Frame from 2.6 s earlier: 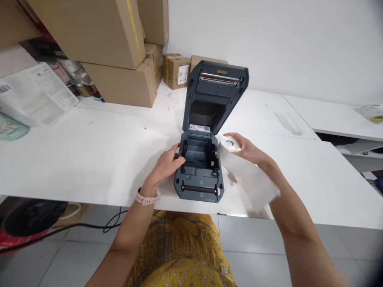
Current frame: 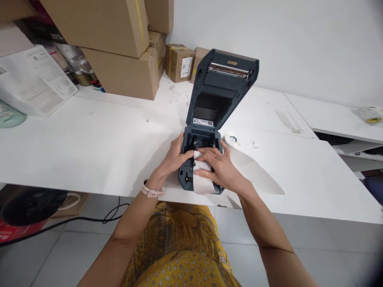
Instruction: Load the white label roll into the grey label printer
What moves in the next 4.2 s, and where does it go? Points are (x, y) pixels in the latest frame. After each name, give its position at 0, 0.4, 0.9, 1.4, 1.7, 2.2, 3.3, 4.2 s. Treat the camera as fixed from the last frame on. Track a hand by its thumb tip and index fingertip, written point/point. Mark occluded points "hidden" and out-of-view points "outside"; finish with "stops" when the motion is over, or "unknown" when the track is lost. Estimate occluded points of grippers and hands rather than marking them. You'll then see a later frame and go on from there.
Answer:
left hand: (194, 150)/(193, 134) (195, 150)/(193, 131) (197, 150)/(192, 131) (201, 161)/(192, 129) (199, 161)/(195, 133) (203, 196)/(213, 169) (192, 186)/(209, 168) (192, 185)/(210, 169)
right hand: (194, 171)/(197, 162) (198, 172)/(196, 160) (205, 186)/(202, 172) (205, 193)/(203, 179) (203, 193)/(201, 181) (235, 144)/(229, 140) (214, 149)/(194, 138) (212, 148)/(194, 139)

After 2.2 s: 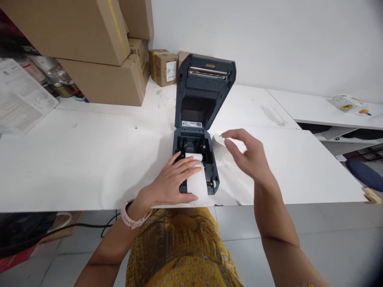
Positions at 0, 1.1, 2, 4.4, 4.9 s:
left hand: (198, 199)/(205, 171) (187, 190)/(201, 169) (187, 189)/(202, 170) unknown
right hand: (222, 144)/(217, 140) (205, 150)/(184, 142) (203, 150)/(184, 143) (212, 169)/(219, 146) (212, 171)/(218, 148)

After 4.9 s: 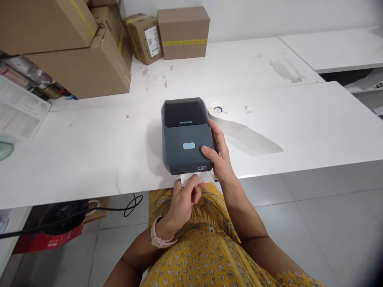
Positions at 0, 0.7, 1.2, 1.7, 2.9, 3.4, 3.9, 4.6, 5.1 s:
grey label printer with hinged lid: (187, 136) (187, 136) (190, 132) (184, 102) stops
small white paper roll: hidden hidden hidden (186, 137) (251, 102) (250, 114) hidden hidden hidden
left hand: (199, 172)/(204, 190) (139, 158)/(152, 154) (144, 151)/(154, 131) (175, 132)/(161, 107) (168, 138)/(166, 112) (169, 136)/(166, 114) (170, 137)/(167, 114) (168, 138)/(168, 114) (168, 138)/(166, 112)
right hand: (201, 148)/(208, 121) (183, 156)/(188, 154) (220, 157)/(221, 126) (192, 49)/outside (262, 108)/(236, 68) (247, 120)/(250, 108) (225, 120)/(214, 106) (214, 127)/(207, 111) unknown

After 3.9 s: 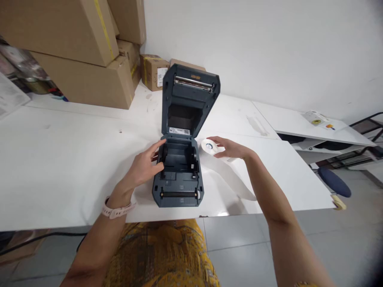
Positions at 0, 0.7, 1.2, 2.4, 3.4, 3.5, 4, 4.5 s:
grey label printer with hinged lid: (182, 132) (182, 132) (182, 132) (182, 132) (181, 132) (181, 132) (182, 131) (182, 166)
large white label roll: (209, 147) (206, 149) hidden (179, 157) stops
left hand: (164, 163)/(165, 140) (162, 164)/(167, 141) (162, 164)/(165, 139) (170, 163)/(164, 137) (186, 215)/(197, 178) (184, 218)/(196, 180) (187, 231)/(196, 187) unknown
right hand: (215, 156)/(207, 141) (205, 160)/(200, 144) unknown

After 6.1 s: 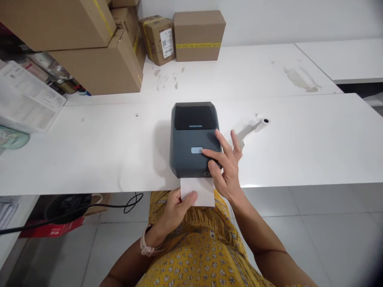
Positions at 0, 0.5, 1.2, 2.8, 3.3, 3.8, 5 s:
grey label printer with hinged lid: (195, 140) (195, 140) (198, 125) (192, 104) stops
large white label roll: (192, 131) (192, 131) (192, 131) (244, 112) (229, 121) stops
small white paper roll: (262, 125) (262, 125) (262, 125) (262, 125) (262, 125) (277, 124) (190, 142)
left hand: (198, 192)/(195, 201) (162, 177)/(169, 176) (149, 136)/(158, 122) (174, 141)/(177, 126) stops
right hand: (210, 161)/(200, 153) (190, 165)/(194, 161) (238, 131)/(228, 83) (243, 122)/(239, 75) (251, 113)/(250, 92) (275, 121)/(263, 113) (193, 167)/(187, 149)

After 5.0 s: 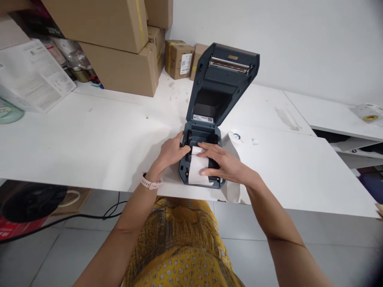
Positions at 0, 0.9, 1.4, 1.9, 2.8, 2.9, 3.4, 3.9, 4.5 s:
grey label printer with hinged lid: (206, 120) (206, 120) (206, 120) (206, 120) (206, 120) (206, 120) (206, 120) (207, 124) (203, 152)
left hand: (186, 147)/(187, 134) (186, 148)/(188, 133) (188, 147)/(189, 134) (189, 145)/(188, 133) (192, 145)/(187, 132) (192, 144)/(188, 132) (195, 140)/(187, 131) (198, 179)/(175, 147) (193, 163)/(178, 142)
right hand: (201, 175)/(196, 158) (210, 194)/(197, 167) (199, 196)/(196, 167) (194, 186)/(197, 165) (193, 193)/(196, 166) (193, 193)/(196, 166) (211, 192)/(205, 159) (303, 55)/(245, 60) (221, 170)/(241, 149)

